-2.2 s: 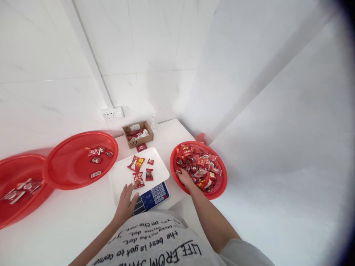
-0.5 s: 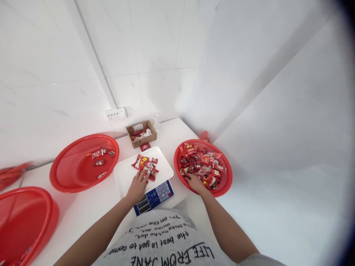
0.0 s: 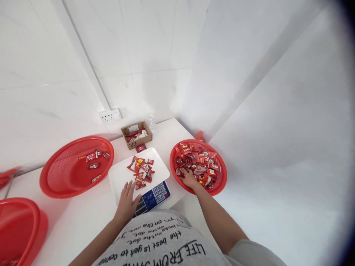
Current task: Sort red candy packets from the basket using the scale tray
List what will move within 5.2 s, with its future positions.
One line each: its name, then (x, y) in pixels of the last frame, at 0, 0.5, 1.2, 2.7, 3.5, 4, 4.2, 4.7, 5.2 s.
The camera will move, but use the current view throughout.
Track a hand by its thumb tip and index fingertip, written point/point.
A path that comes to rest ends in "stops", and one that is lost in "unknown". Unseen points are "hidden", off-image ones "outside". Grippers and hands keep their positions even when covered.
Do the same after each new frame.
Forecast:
red and yellow candy packet: (136, 165) (136, 165) (136, 165) (136, 165) (136, 165) (134, 164) (132, 166) (128, 170) (129, 173)
left hand: (139, 194)/(136, 182) (140, 196)/(138, 183) (140, 199)/(140, 188) (143, 167)/(146, 160) (153, 176)/(149, 166) (155, 171)/(152, 162) (154, 170)/(149, 160) (147, 168)/(140, 161) (153, 179)/(150, 167)
right hand: (180, 178)/(182, 169) (182, 180)/(179, 176) (175, 172)/(172, 169) (176, 177)/(176, 172) stops

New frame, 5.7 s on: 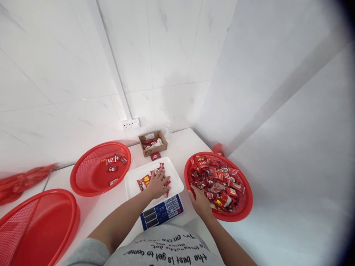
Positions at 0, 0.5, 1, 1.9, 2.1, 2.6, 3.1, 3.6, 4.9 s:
red and yellow candy packet: (144, 182) (144, 182) (142, 183) (138, 185) (137, 186) (160, 190) stops
red candy packet with white lettering: (156, 197) (156, 197) (156, 197) (156, 197) (156, 197) (168, 186) (163, 181) (164, 176) hidden
left hand: (171, 187)/(170, 177) (170, 178)/(168, 169) (153, 167)/(156, 165) (158, 195)/(160, 182) (157, 193)/(155, 179) (171, 189)/(172, 178) (160, 186)/(161, 173) (163, 188)/(164, 177) (163, 178)/(158, 168)

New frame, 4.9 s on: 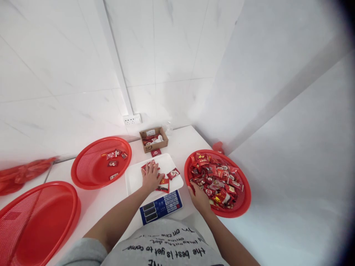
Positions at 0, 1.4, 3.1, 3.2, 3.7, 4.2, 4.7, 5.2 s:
large red mesh basket: (38, 222) (24, 239) (65, 235) (74, 230) (82, 220) stops
small red and silver candy: hidden (146, 174) (146, 174) (146, 174) (145, 175) (134, 177) (114, 197) (114, 197)
small red and white candy: hidden (151, 182) (151, 182) (151, 182) (151, 182) (151, 182) (149, 184) (142, 186)
left hand: (163, 174)/(158, 165) (89, 212)/(74, 210) (111, 187)/(96, 182) (120, 187)/(105, 180) (143, 184)/(149, 173) (132, 182)/(138, 176) (147, 193)/(151, 184) (141, 190)/(148, 185)
right hand: (190, 187)/(190, 183) (185, 182)/(187, 174) (186, 182)/(189, 175) (186, 182)/(189, 175) (186, 182)/(188, 175) (186, 183)/(188, 175) (168, 193)/(166, 184) (163, 195)/(159, 187)

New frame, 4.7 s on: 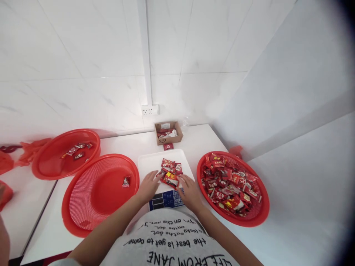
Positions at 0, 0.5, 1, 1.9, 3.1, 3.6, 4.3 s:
red and yellow candy packet: (170, 179) (169, 177) (168, 181) (120, 180) stops
red candy packet with white lettering: (168, 164) (168, 164) (168, 164) (168, 164) (168, 164) (168, 164) (166, 171)
dark red candy packet: (178, 168) (178, 168) (178, 168) (178, 172) (129, 172) stops
small red and white candy: (161, 174) (155, 176) (122, 188) stops
small red candy: (173, 170) (173, 170) (173, 170) (173, 170) hidden (167, 182) (129, 183)
left hand: (158, 183)/(162, 175) (153, 179)/(159, 175) (146, 186)/(147, 178) (133, 179)/(135, 177) (143, 185)/(144, 182) (163, 183)/(163, 183) (138, 181)/(141, 179)
right hand: (179, 187)/(177, 178) (173, 188)/(170, 179) (177, 185)/(170, 178) (179, 177)/(176, 172) unknown

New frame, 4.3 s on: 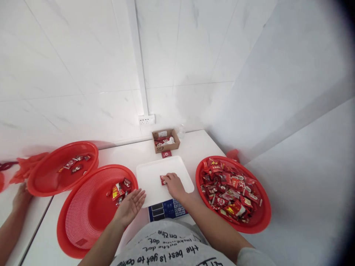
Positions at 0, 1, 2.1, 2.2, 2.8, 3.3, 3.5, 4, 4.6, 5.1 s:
red candy packet with white lettering: (165, 180) (116, 183) (113, 190) stops
dark red rectangular candy packet: hidden hidden hidden (212, 186) (159, 174) stops
large red snack packet: hidden hidden hidden hidden hidden hidden hidden (212, 186) (196, 186) (166, 196)
small red and white candy packet: hidden hidden hidden hidden hidden hidden hidden hidden (206, 172) (176, 177)
left hand: (137, 191)/(140, 189) (117, 187)/(119, 182) (154, 193)/(155, 193) (154, 194)/(155, 194) (156, 195)/(158, 194) (156, 197)/(157, 196) (156, 197)/(157, 196) (157, 197)/(158, 195) (172, 188)/(175, 187) (164, 193)/(163, 191)
right hand: (167, 184)/(161, 178) (208, 187)/(206, 183) (207, 190)/(204, 187) (209, 186)/(206, 186) (202, 174)/(201, 170) (204, 190)/(200, 181) (204, 192)/(198, 183) (210, 187)/(206, 184) (201, 176)/(204, 176) (176, 177)/(179, 178)

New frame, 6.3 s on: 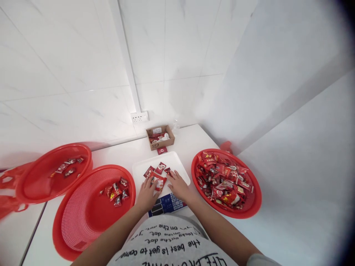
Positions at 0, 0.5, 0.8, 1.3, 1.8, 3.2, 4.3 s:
large red snack packet: (158, 181) (166, 176) stops
small red wrapped candy: hidden hidden hidden hidden (201, 179) (152, 190) hidden
left hand: (158, 191)/(158, 181) (160, 184)/(157, 171) (164, 180)/(162, 168) (162, 193)/(162, 183) (157, 195)/(156, 189) (157, 193)/(156, 187) (170, 182)/(167, 171)
right hand: (170, 186)/(166, 175) (175, 181)/(170, 172) (202, 180)/(199, 174) (199, 184)/(200, 176) (202, 179)/(200, 176) (183, 178)/(180, 174) (193, 188)/(196, 179)

